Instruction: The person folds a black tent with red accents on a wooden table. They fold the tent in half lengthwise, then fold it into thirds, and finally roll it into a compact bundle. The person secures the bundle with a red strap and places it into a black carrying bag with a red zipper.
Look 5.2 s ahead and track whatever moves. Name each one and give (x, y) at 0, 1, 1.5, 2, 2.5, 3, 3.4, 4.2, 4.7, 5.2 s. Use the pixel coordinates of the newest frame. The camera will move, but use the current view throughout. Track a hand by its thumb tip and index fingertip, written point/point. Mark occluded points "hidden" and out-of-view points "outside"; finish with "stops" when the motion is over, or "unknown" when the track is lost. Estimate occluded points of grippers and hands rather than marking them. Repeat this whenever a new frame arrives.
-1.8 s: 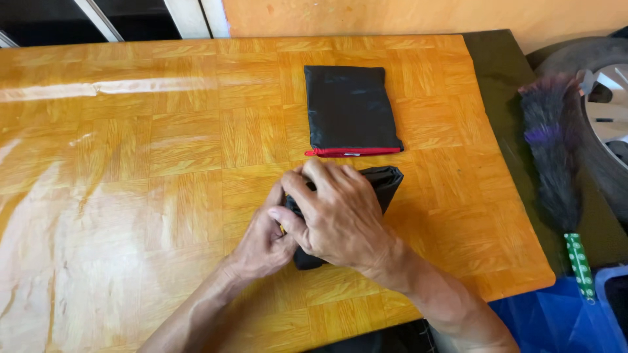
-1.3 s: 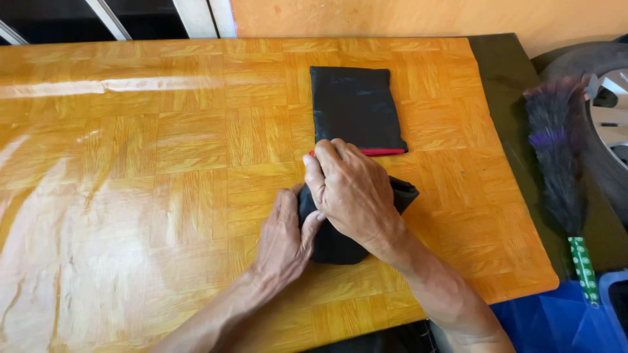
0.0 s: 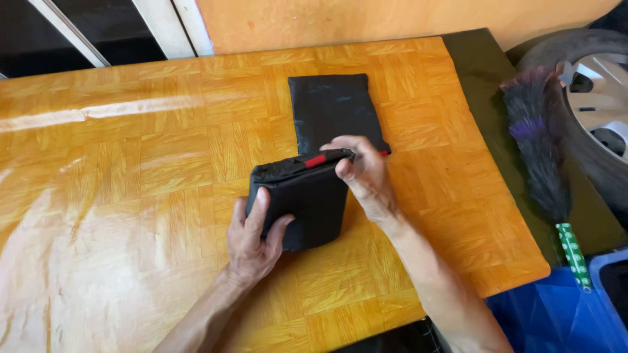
folded black fabric bundle: (302, 203) (295, 202) (272, 192) (286, 222) (288, 227) (294, 221) (295, 218) (302, 210) (299, 214) (305, 205)
left hand: (288, 218)/(264, 188) (281, 211)/(235, 170) (317, 229)/(291, 194) (278, 195)/(250, 177) (266, 184)/(260, 178) (324, 227)/(298, 180) (326, 229)/(297, 180) (288, 196)/(271, 184) (253, 181)/(260, 187) (302, 201)/(266, 170)
right hand: (340, 164)/(335, 140) (310, 176)/(339, 151) (297, 199)/(298, 166) (311, 182)/(311, 153) (303, 166)/(306, 165) (295, 169)/(301, 169) (294, 168)/(304, 167) (324, 153)/(322, 163) (318, 156)/(320, 166) (327, 150)/(326, 163)

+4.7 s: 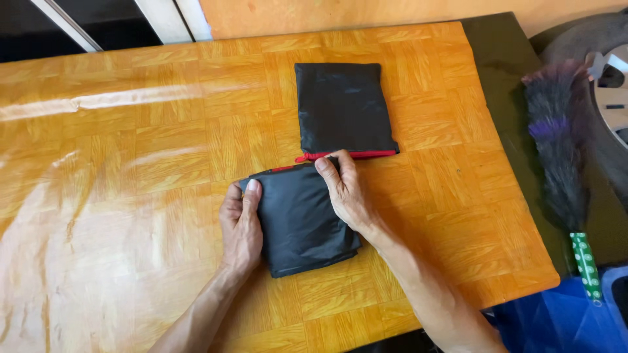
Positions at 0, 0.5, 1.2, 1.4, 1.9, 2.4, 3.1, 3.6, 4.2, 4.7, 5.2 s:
folded black fabric bundle: (299, 219) (305, 211) (363, 206) (365, 205) (374, 177) (371, 175) (367, 175) (359, 199) (357, 206) (360, 190) (356, 181)
black carrying bag with red zipper: (343, 110) (343, 110) (345, 108) (335, 106) (319, 96) (324, 95) (330, 94) (305, 114) (307, 114) (336, 99) (340, 94)
left hand: (251, 183)/(259, 189) (302, 208)/(265, 173) (324, 154)/(327, 140) (319, 149)/(318, 145) (313, 130)/(313, 129) (331, 139)/(331, 135) (337, 136)/(339, 129) (346, 137)/(350, 122) (357, 134)/(365, 132) (319, 145)/(320, 136) (312, 152)/(318, 127)
right hand: (320, 159)/(322, 168) (330, 153)/(329, 165) (360, 163)/(370, 162) (352, 166)/(361, 157) (374, 141)/(386, 133) (374, 140)/(387, 124) (400, 131)/(404, 122) (364, 152)/(372, 131) (355, 161)/(374, 135) (376, 140)/(384, 126) (382, 130)/(385, 126)

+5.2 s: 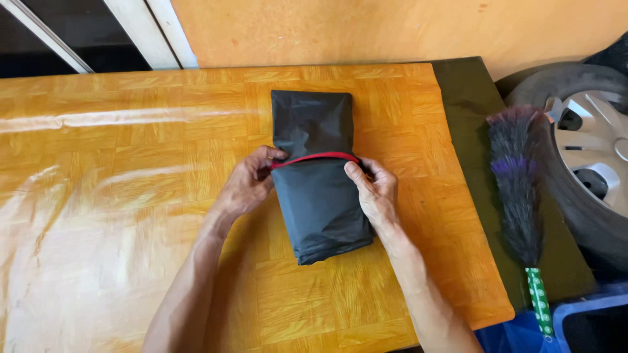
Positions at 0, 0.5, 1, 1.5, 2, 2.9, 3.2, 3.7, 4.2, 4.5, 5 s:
folded black fabric bundle: (322, 209) (323, 200) (322, 202) (325, 202) (325, 203) (320, 216) (321, 214) (322, 228) (318, 241) (320, 237) (321, 233)
black carrying bag with red zipper: (313, 126) (310, 121) (311, 118) (308, 122) (306, 125) (290, 139) (292, 136) (288, 144) (278, 155) (271, 159) (273, 154)
left hand: (280, 180)/(287, 157) (276, 166)/(285, 146) (289, 171)/(285, 149) (291, 171)/(288, 154) (293, 171)/(288, 155) (272, 187)/(275, 171) (270, 182)/(279, 170) (266, 194)/(275, 184) (285, 189)/(290, 186) (283, 194)/(291, 190) (266, 194)/(277, 189)
right hand: (347, 163)/(352, 158) (351, 156)/(353, 155) (353, 159)/(359, 149) (355, 160)/(358, 151) (349, 163)/(355, 150) (333, 173)/(342, 157) (337, 169)/(345, 153) (326, 184)/(333, 158) (316, 201)/(322, 172) (321, 194)/(327, 172) (325, 182)/(326, 168)

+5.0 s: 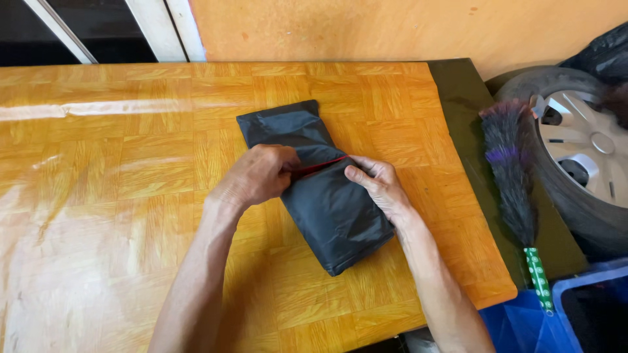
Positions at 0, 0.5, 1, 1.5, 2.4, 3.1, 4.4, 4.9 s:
folded black fabric bundle: (338, 215) (344, 213) (333, 214) (337, 221) (317, 212) (317, 211) (312, 220) (301, 181)
black carrying bag with red zipper: (290, 137) (299, 134) (269, 126) (237, 139) (233, 136) (236, 137) (252, 127) (295, 72)
left hand: (284, 176)/(294, 172) (297, 178)/(299, 174) (302, 154)/(309, 151) (294, 147)/(283, 144) (283, 154)/(284, 158) (295, 144)/(294, 149) (326, 167)/(317, 158) (302, 148)/(276, 111)
right hand: (342, 164)/(340, 152) (341, 168)/(343, 145) (304, 188)/(305, 155) (324, 199)/(341, 163) (286, 194)/(294, 165) (288, 187)/(296, 160) (318, 171)/(322, 142) (322, 148)/(356, 120)

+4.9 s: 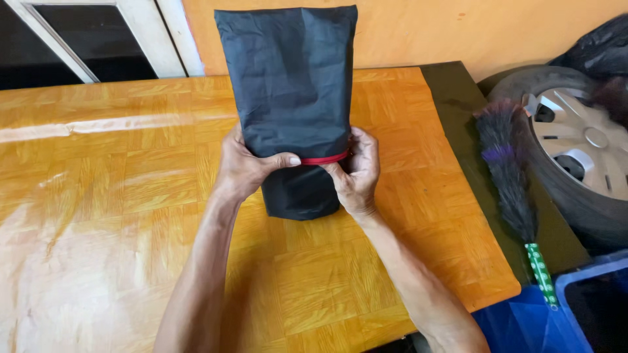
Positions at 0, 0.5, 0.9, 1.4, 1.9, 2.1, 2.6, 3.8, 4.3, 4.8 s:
folded black fabric bundle: (301, 190) (317, 213) (315, 224) (310, 223) (311, 223) (307, 228) (300, 228) hidden hidden hidden
black carrying bag with red zipper: (291, 86) (326, 116) (320, 139) (318, 155) (305, 167) (304, 172) (304, 171) (296, 186) (291, 188) (286, 183)
left hand: (301, 158)/(275, 124) (316, 194)/(293, 151) (310, 210)/(292, 182) (302, 219)/(295, 185) (288, 227)/(283, 203) (294, 231)/(279, 171) (300, 205)/(275, 173) (291, 213)/(266, 155) (279, 206)/(266, 185) (284, 202)/(272, 179)
right hand: (321, 158)/(352, 130) (335, 178)/(345, 146) (326, 206)/(338, 185) (325, 208)/(335, 186) (313, 210)/(322, 183) (323, 218)/(330, 187) (311, 197)/(325, 168) (308, 210)/(320, 155) (294, 202)/(310, 171) (292, 188)/(313, 155)

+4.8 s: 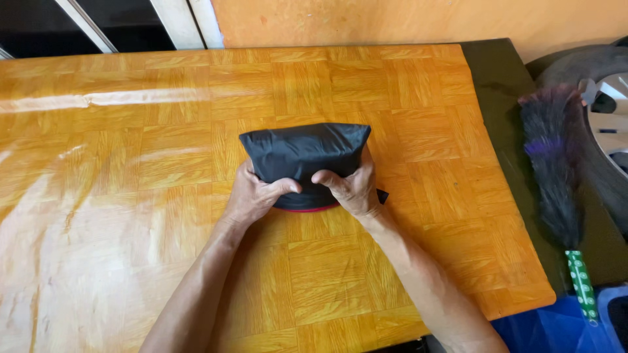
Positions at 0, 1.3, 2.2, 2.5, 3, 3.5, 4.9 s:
black carrying bag with red zipper: (305, 165) (302, 136) (319, 142) (338, 163) (340, 170) (335, 148) (320, 200)
left hand: (302, 185)/(289, 159) (277, 172)/(272, 168) (275, 175)/(270, 173) (293, 194)/(292, 186) (300, 209)/(296, 196) (321, 197)/(325, 186) (304, 149)/(287, 161)
right hand: (311, 171)/(336, 135) (334, 174)/(339, 170) (329, 196)/(349, 187) (344, 152)/(353, 120) (329, 161)/(346, 123) (365, 148)/(329, 133) (334, 139)/(333, 142)

